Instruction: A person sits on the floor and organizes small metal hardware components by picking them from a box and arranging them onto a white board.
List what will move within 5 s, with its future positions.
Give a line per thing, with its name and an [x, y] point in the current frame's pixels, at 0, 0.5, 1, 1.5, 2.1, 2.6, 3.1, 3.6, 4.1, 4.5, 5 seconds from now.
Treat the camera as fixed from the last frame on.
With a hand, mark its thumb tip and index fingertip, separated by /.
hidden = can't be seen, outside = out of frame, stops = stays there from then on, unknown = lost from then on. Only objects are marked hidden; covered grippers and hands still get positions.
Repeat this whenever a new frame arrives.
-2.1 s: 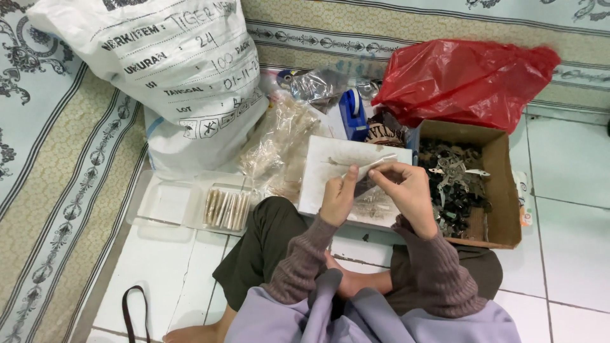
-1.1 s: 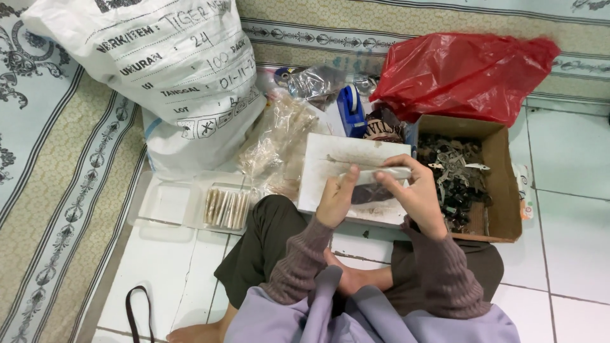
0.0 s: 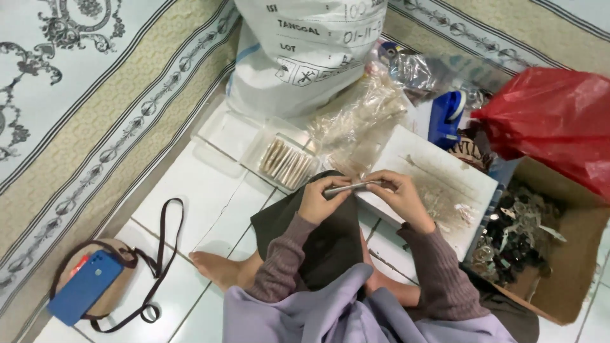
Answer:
small clear plastic packet: [347, 188] [270, 154] [277, 150] hidden hidden hidden hidden hidden hidden hidden hidden
brown patterned cloth: [472, 151] [472, 151] [472, 151] [472, 151] [472, 151] [472, 151] [462, 157] [469, 165] [441, 214] [432, 220] [424, 216]
left hand: [350, 193]/[349, 187] [264, 159]/[261, 154] [263, 144]/[261, 140] [271, 146]/[265, 140] [306, 140]/[300, 129] [443, 161]/[440, 147] [454, 168]/[453, 159] [456, 168]/[460, 157] [457, 235]/[454, 229] [439, 225]/[438, 221] [429, 214]/[430, 213]
right hand: [367, 188]/[364, 181] [295, 153]/[296, 142] [286, 170]/[290, 150] [290, 170]/[290, 149] [329, 147]/[330, 137] [465, 158]/[468, 154] [466, 159]/[466, 163] [485, 176]/[497, 169] [474, 233]/[459, 237] [455, 233]/[442, 237] [440, 228]/[431, 228]

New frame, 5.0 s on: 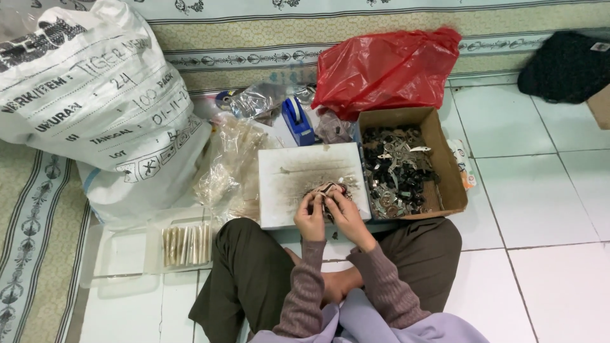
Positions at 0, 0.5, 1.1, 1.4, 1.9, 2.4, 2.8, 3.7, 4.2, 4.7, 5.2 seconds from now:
brown patterned cloth: [328, 196] [331, 204] [325, 197] [326, 198] [295, 197] [329, 226] [332, 204] [322, 202] [339, 197] [340, 207] [336, 193]
left hand: [318, 195]/[318, 193] [322, 197]/[325, 196] [312, 197]/[314, 196] [312, 197]/[314, 197] [319, 198]/[316, 201] [324, 198]/[325, 202] [328, 202]/[324, 193] [306, 194]/[307, 193] [329, 195]/[333, 184] [332, 191]/[337, 190] [350, 200]/[350, 190]
right hand: [327, 200]/[324, 204] [326, 202]/[329, 216] [320, 207]/[328, 211] [321, 207]/[325, 211] [338, 195]/[336, 184] [330, 204]/[329, 210] [341, 206]/[339, 200] [420, 178]/[381, 164] [416, 187]/[368, 169] [425, 198]/[372, 173] [417, 211]/[359, 180]

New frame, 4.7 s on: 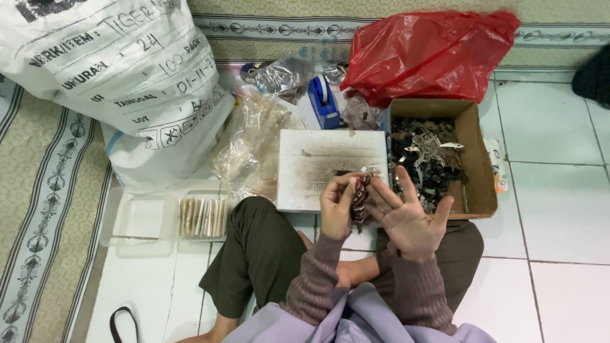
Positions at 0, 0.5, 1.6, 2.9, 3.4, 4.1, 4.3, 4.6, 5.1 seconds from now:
brown patterned cloth: [359, 197] [356, 182] [352, 188] [347, 194] [360, 188] [332, 200] [350, 194] [358, 196] [360, 205]
left hand: [354, 180]/[359, 179] [372, 192]/[373, 182] [333, 169]/[352, 162] [335, 174]/[348, 175] [352, 188]/[360, 181] [316, 176]/[328, 174] [334, 190]/[356, 181] [365, 197]/[356, 172] [351, 192]/[355, 186]
right hand: [454, 199]/[399, 167] [445, 213]/[385, 172] [445, 199]/[382, 177] [429, 197]/[375, 187] [407, 198]/[361, 200] [382, 216]/[354, 203] [360, 195]/[363, 171] [363, 186]/[367, 180] [379, 191]/[369, 198]

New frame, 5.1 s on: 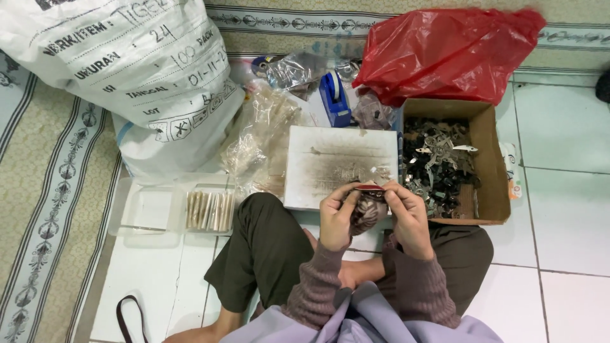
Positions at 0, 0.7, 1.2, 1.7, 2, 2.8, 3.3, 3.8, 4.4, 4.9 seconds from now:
brown patterned cloth: [367, 205] [359, 194] [349, 199] [377, 191] [375, 195] [393, 187] [406, 181] [382, 190] [352, 183] [374, 198]
left hand: [358, 191]/[363, 185] [353, 191]/[347, 187] [364, 191]/[359, 186] [375, 194]/[367, 167] [356, 184]/[354, 177] [344, 183]/[343, 171] [338, 173]/[330, 157] [363, 189]/[343, 153] [321, 175]/[330, 159] [348, 169]/[355, 168]
right hand: [387, 191]/[377, 198] [370, 199]/[372, 191] [359, 210]/[362, 189] [396, 176]/[391, 177] [391, 182]/[383, 181] [435, 167]/[428, 166] [441, 165]/[434, 164] [396, 176]/[392, 170] [402, 191]/[395, 189] [396, 178]/[384, 175]

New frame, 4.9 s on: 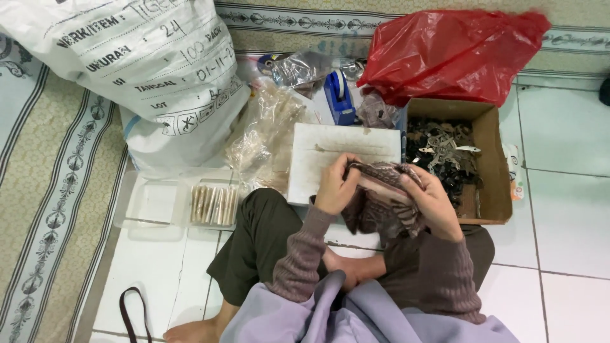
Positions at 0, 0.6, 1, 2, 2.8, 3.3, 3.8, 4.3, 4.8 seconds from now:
brown patterned cloth: [379, 196] [377, 200] [368, 197] [378, 208] [372, 197] [374, 198] [364, 203] [363, 195] [363, 203]
left hand: [354, 167]/[360, 166] [367, 197]/[359, 202] [353, 192]/[358, 182] [366, 216]/[356, 210] [354, 197]/[354, 191] [344, 208]/[350, 194] [338, 199]/[335, 202] [339, 201]/[347, 194] [344, 201]/[345, 194]
right hand: [402, 177]/[390, 175] [391, 181]/[383, 196] [375, 191]/[372, 197] [374, 196]/[378, 207] [385, 186]/[381, 188] [396, 188]/[390, 184] [379, 197]/[376, 215] [377, 203]/[382, 195] [373, 202]/[379, 198]

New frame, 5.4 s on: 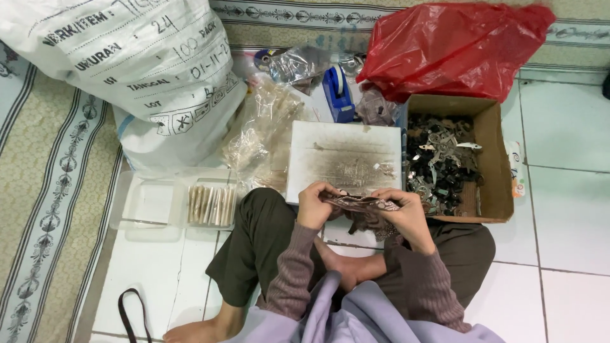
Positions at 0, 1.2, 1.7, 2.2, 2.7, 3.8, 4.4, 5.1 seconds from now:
brown patterned cloth: [363, 209] [343, 191] [395, 123] [408, 87] stops
small shiny metal part: hidden hidden hidden hidden hidden hidden [424, 176] [409, 173]
left hand: [341, 204]/[339, 195] [350, 204]/[356, 192] [371, 148]/[388, 130] [397, 153]/[400, 136] [434, 183]/[434, 169] [418, 182]/[418, 173] [417, 165]/[417, 157] [416, 170]/[421, 164]
right hand: [369, 211]/[373, 206] [363, 219]/[360, 174] [393, 141]/[393, 129] [435, 143]/[440, 131] [444, 183]/[447, 179] [439, 181]/[445, 182] [426, 195]/[427, 192] [435, 180]/[440, 179]

